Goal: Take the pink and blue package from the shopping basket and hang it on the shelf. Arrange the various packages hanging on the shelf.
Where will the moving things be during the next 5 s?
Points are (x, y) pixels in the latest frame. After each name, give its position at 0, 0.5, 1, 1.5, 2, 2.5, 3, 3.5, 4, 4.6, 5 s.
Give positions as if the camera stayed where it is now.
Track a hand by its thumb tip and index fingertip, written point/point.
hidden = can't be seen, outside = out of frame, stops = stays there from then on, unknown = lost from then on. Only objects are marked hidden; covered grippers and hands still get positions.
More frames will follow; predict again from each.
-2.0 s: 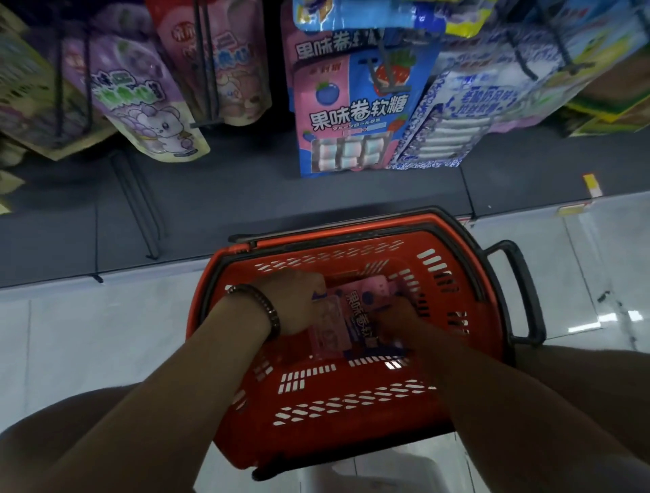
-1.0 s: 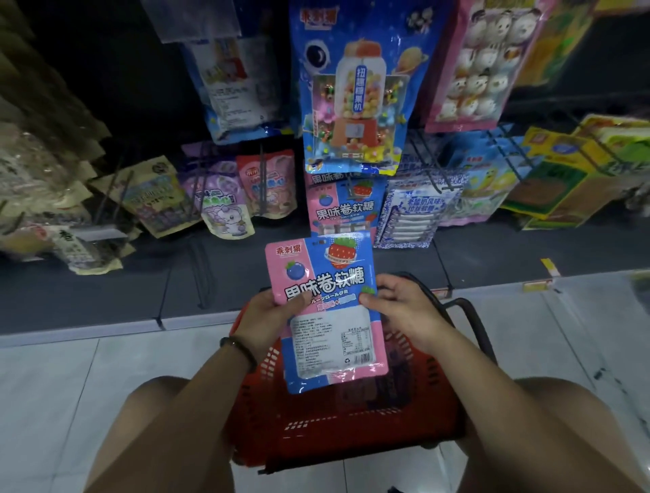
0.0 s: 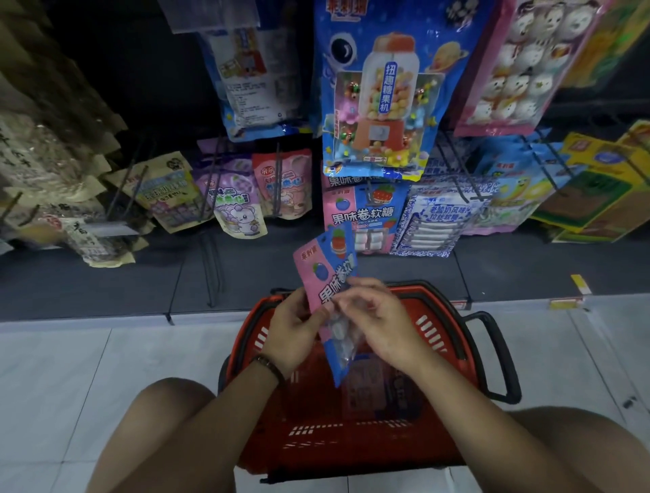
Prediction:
pink and blue candy package: (333, 300) (349, 304) (365, 248) (370, 228) (369, 224) (369, 226) (366, 218) stops
pink and blue candy package: (382, 388) (382, 388) (382, 388) (382, 388) (382, 388) (382, 388) (382, 388) (379, 382) (377, 385) (369, 377) (359, 327)
left hand: (325, 307)/(325, 291) (319, 286)/(325, 277) (337, 246)/(341, 243) (345, 216)/(351, 222) (343, 210)/(345, 213) (344, 212)/(346, 216) (339, 207)/(339, 225) (348, 341)/(346, 342) (354, 340)/(344, 349) (342, 348)/(338, 328) (333, 315)/(326, 321)
right hand: (340, 302)/(333, 296) (379, 273)/(374, 263) (395, 233)/(394, 235) (400, 211)/(395, 217) (399, 204)/(402, 227) (398, 205)/(398, 223) (382, 245)/(382, 250) (388, 362)/(392, 359) (381, 350)/(384, 355) (367, 339)/(367, 336) (374, 282)/(371, 253)

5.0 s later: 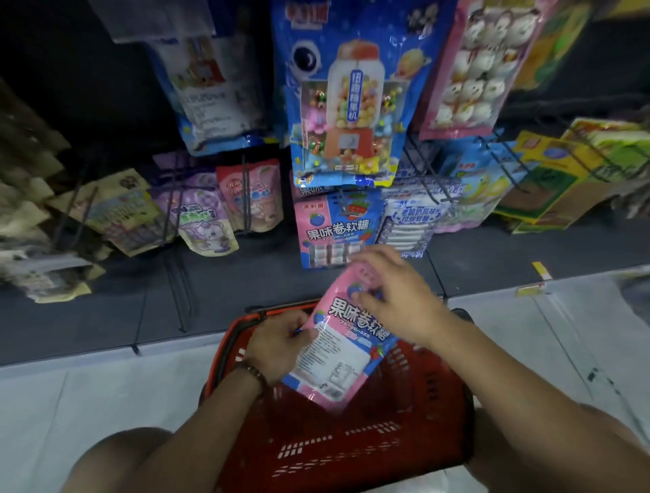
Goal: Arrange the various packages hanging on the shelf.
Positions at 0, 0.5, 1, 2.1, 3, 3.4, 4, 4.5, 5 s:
pink and blue candy package: (343, 337) (340, 326) (345, 305) (352, 267) (343, 240) (340, 233) (337, 228) (333, 206) (339, 216)
left hand: (317, 331)/(310, 338) (300, 343)/(306, 343) (362, 335)/(352, 309) (326, 270)/(328, 269) (313, 225)/(324, 231) (314, 218)/(321, 229) (344, 268)/(336, 222) (343, 242)/(325, 206) (365, 263)/(352, 223)
right hand: (356, 293)/(350, 263) (368, 321)/(363, 310) (361, 311)/(342, 321) (390, 256)/(390, 252) (370, 222)/(369, 223) (369, 217)/(380, 217) (353, 253)/(353, 219) (344, 219)/(347, 200) (381, 246)/(378, 242)

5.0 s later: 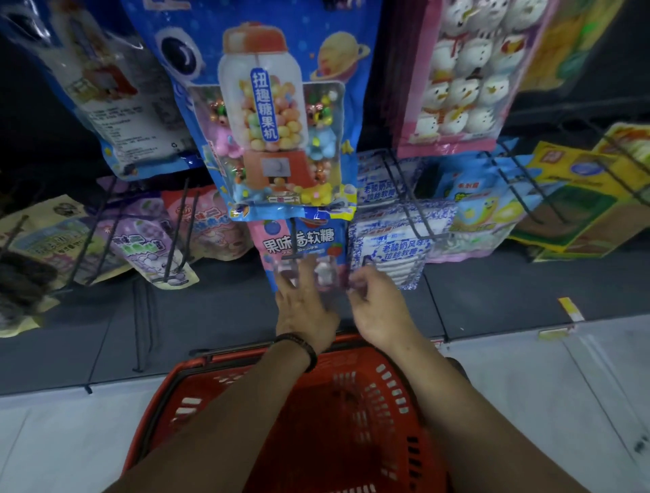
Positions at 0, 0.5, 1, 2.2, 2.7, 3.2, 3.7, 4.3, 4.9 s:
white and blue patterned candy package: (396, 247) (399, 246) (387, 207) (381, 237) stops
large blue gumball machine candy bag: (264, 102) (264, 102) (264, 102) (273, 110) (277, 79) (280, 97) (278, 122) stops
left hand: (330, 310)/(316, 259) (396, 299)/(388, 232) (391, 254)/(376, 195) (267, 231)/(261, 106) (278, 159)/(259, 33) (270, 172)/(233, 24) unknown
right hand: (352, 289)/(349, 283) (415, 269)/(420, 232) (395, 226)/(403, 198) (309, 207)/(311, 89) (283, 123)/(287, 32) (290, 130)/(277, 44) unknown

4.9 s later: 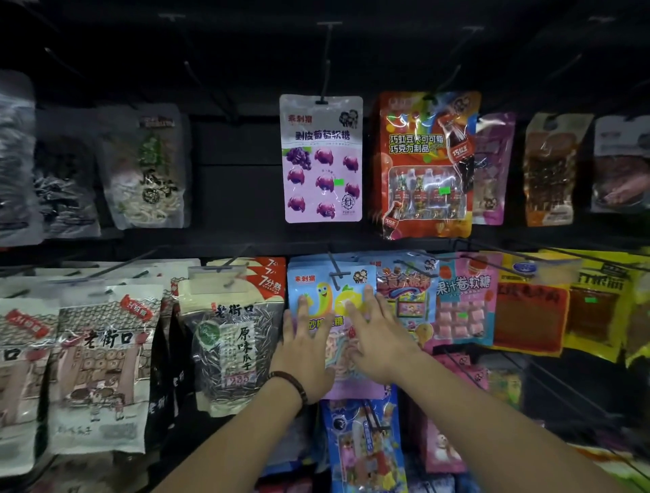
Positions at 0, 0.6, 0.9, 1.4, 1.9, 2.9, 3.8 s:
cream bag of dark sunflower seeds: (234, 341) (236, 331) (235, 334) (247, 330) (241, 324) stops
white illustrated sunflower seed bag: (105, 366) (105, 366) (105, 366) (105, 366) (93, 366) (100, 361) (56, 425)
left hand: (333, 364)/(330, 306) (267, 370)/(260, 335) (242, 384)/(233, 315) (250, 358)/(236, 297) (184, 380)/(182, 339) (127, 404)/(112, 303) outside/(319, 489)
right hand: (353, 346)/(350, 296) (302, 361)/(297, 320) (257, 366)/(244, 308) (258, 347)/(254, 299) (194, 372)/(203, 327) (124, 376)/(131, 307) (402, 455)/(412, 401)

